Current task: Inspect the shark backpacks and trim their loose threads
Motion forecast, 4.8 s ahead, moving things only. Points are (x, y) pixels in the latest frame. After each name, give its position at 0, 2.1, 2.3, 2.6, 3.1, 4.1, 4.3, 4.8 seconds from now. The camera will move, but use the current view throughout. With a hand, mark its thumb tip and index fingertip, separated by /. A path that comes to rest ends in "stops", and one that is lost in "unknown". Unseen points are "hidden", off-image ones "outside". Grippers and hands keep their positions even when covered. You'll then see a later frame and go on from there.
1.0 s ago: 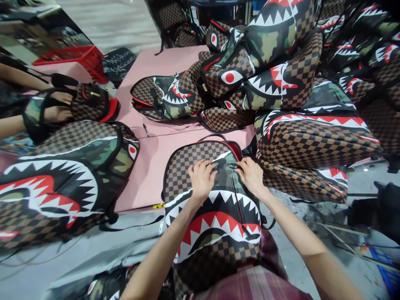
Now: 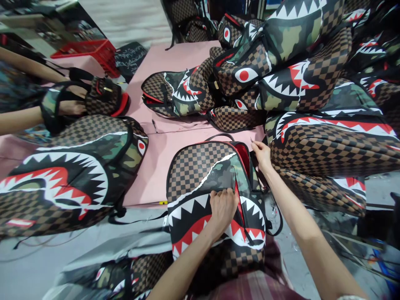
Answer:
checkered shark backpack with red lining: (216, 212) hidden (206, 185) (192, 204) (204, 210) (206, 204) stops
thin silver pen-like tool: (154, 126) (148, 121) (152, 120) (159, 116) (245, 185) stops
small black thread snips: (253, 142) (233, 125) (233, 125) hidden hidden hidden hidden hidden
right hand: (250, 146)/(250, 144) (148, 127)/(151, 123) (147, 123)/(148, 122) (151, 123)/(155, 115) (242, 178)/(235, 174) (232, 176)/(233, 178) stops

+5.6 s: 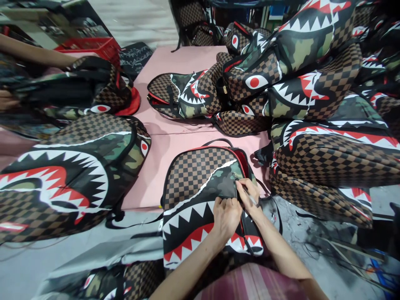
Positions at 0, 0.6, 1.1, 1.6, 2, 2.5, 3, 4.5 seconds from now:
right hand: (238, 183)/(236, 185) (241, 182)/(241, 184) (241, 182)/(240, 185) (240, 182)/(239, 184) (245, 181)/(244, 184) stops

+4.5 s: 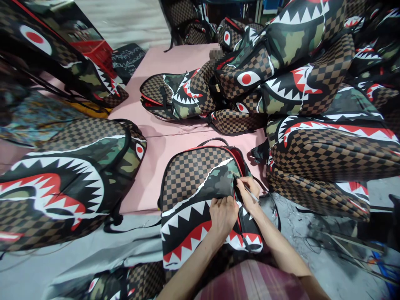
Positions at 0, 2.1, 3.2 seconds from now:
checkered shark backpack with red lining: (211, 211) hidden (192, 239)
thin silver pen-like tool: (251, 193) (168, 130) hidden

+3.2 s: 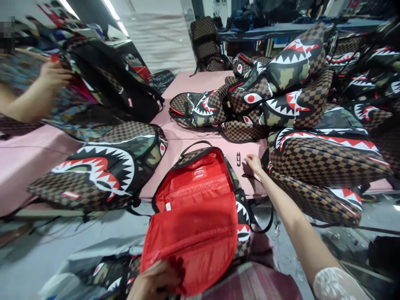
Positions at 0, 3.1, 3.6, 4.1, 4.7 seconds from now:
checkered shark backpack with red lining: (197, 217) (221, 210) (217, 216) (224, 218) (229, 216)
small black thread snips: (238, 158) hidden (268, 235) (208, 178) (229, 179)
left hand: (178, 277)/(183, 289) (245, 191)/(238, 191) (205, 197)/(204, 198) unknown

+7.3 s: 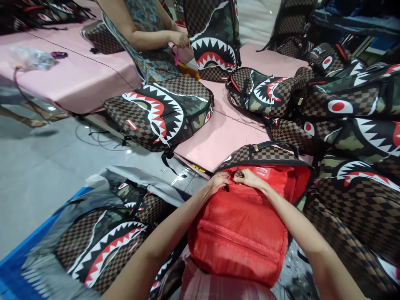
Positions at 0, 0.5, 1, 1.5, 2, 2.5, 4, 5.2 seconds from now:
right hand: (235, 176)/(237, 180) (232, 177)/(230, 176) (240, 172)/(237, 173) (235, 175)/(234, 174) (239, 177)/(243, 173) (238, 177)/(239, 177) (238, 175)/(238, 174) (236, 175)/(236, 172)

